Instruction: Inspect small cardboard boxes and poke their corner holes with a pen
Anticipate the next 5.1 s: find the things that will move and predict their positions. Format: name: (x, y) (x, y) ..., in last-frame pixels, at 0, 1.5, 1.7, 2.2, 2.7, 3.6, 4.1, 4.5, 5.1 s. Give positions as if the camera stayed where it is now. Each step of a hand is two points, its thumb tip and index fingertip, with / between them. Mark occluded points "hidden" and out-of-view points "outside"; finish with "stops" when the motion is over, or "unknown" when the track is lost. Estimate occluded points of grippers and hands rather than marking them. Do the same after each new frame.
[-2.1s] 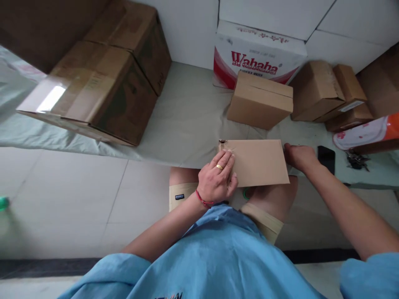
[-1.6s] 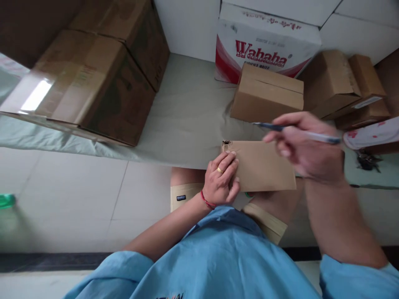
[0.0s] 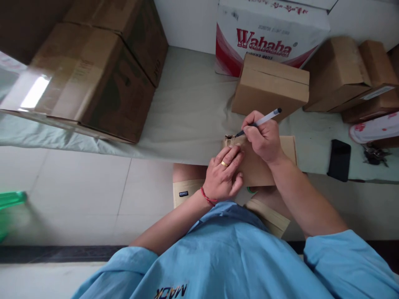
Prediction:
pen with black grip: (257, 123) (247, 122) (252, 119) (251, 119) (254, 118) (249, 124) (249, 124) (265, 118) (341, 146)
left hand: (239, 174)/(246, 152) (238, 170)/(237, 150) (237, 169)/(237, 150) (237, 169)/(238, 150) (237, 170)/(237, 149) (237, 171)/(238, 150) (237, 171)/(238, 150) (238, 172)/(237, 152) (233, 163)/(225, 158)
right hand: (245, 127)/(245, 133) (234, 125)/(236, 136) (240, 120)/(240, 132) (239, 121)/(239, 132) (241, 119)/(241, 130) (233, 127)/(235, 136) (234, 127)/(234, 136) (250, 118)/(246, 128) (321, 144)/(319, 140)

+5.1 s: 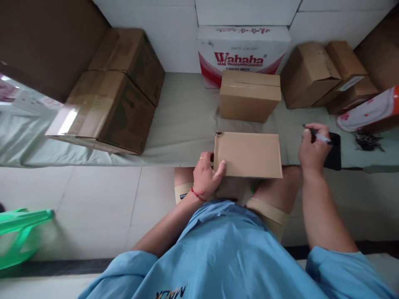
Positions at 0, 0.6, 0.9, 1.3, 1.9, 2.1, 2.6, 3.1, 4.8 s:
small cardboard box with a corner hole: (247, 154) (247, 151) (248, 149) (250, 150) (249, 149) (243, 152) (260, 145) (262, 143) (252, 151)
pen with black grip: (318, 135) (286, 135) stops
black smartphone: (334, 152) (333, 150) (327, 145) (328, 146) (303, 131) (258, 134) (237, 141) (234, 140) (323, 144)
left hand: (223, 161)/(216, 158) (225, 152)/(213, 160) (225, 149)/(221, 142) (239, 171)/(246, 162) (238, 169)/(246, 159) (239, 170)/(246, 159) (236, 172)/(240, 170) (236, 173)/(240, 170) (221, 152)/(221, 157)
right hand: (304, 135)/(302, 132) (310, 147)/(323, 136) (314, 153)/(338, 155) (318, 148)/(341, 154) (286, 148)/(311, 133) (252, 152)/(268, 134) (231, 157)/(246, 136) (229, 157)/(242, 136) (276, 166)/(276, 151)

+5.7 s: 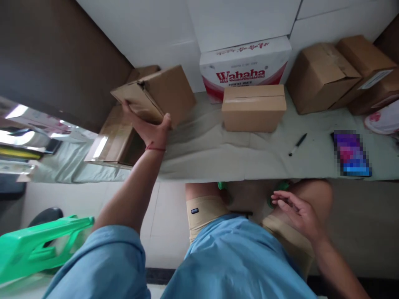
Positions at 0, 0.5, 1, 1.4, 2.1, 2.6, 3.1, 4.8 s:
small cardboard box with a corner hole: (159, 96) (174, 89) (171, 93) stops
small taped cardboard box with a corner hole: (253, 108) (253, 108) (253, 108) (253, 108) (246, 113) (240, 177) (238, 175) (246, 192)
left hand: (169, 115)/(124, 95) (188, 111)/(162, 104) (195, 126)/(190, 124) (196, 126)/(192, 125) (196, 128)/(192, 124) (201, 185)/(210, 168) (197, 183)/(210, 181) (183, 188)/(200, 177)
right hand: (278, 201)/(273, 195) (278, 199)/(273, 194) (330, 132)/(338, 125) (327, 68)/(339, 57) (262, 122)/(262, 93) (261, 166)/(252, 162) (306, 186)/(289, 176) (303, 215)/(295, 182)

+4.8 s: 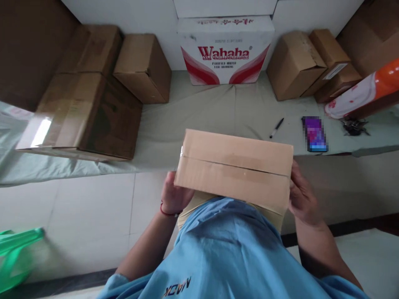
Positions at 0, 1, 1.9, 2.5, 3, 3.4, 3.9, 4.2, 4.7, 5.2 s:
small taped cardboard box with a corner hole: (236, 169) (223, 175) (240, 163) (246, 170) (245, 164) stops
pen with black grip: (276, 128) (276, 128) (276, 128) (275, 130) (304, 94) (260, 100) (261, 103) (253, 110) (248, 112) (255, 108)
left hand: (170, 172)/(187, 162) (165, 190)/(180, 168) (227, 197)/(236, 173) (240, 187)/(240, 174) (233, 178)/(241, 163) (229, 175)/(238, 159) stops
right hand: (286, 180)/(279, 156) (267, 171)/(259, 160) (250, 167)/(244, 165) (281, 127)/(275, 123) (283, 92)/(295, 100) (236, 112)/(241, 120) (232, 122)/(236, 127) (228, 128)/(230, 133) (227, 131)/(228, 136) (228, 126)/(233, 133)

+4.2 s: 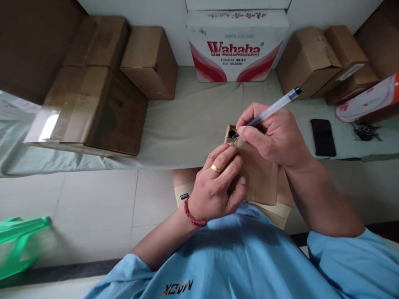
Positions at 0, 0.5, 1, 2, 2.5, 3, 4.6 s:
pen with black grip: (268, 112) (262, 115) (269, 111) (271, 107) (276, 104) (313, 103) (297, 137)
left hand: (240, 178)/(251, 163) (240, 178)/(251, 162) (240, 178)/(251, 162) (240, 179)/(248, 163) (240, 179)/(250, 163) (240, 179)/(249, 165) (255, 194)/(256, 151)
right hand: (239, 130)/(241, 135) (238, 133)/(239, 138) (239, 128)/(244, 135) (242, 119)/(244, 125) (246, 119)/(247, 125) (275, 97)/(270, 105) (311, 141)/(341, 133)

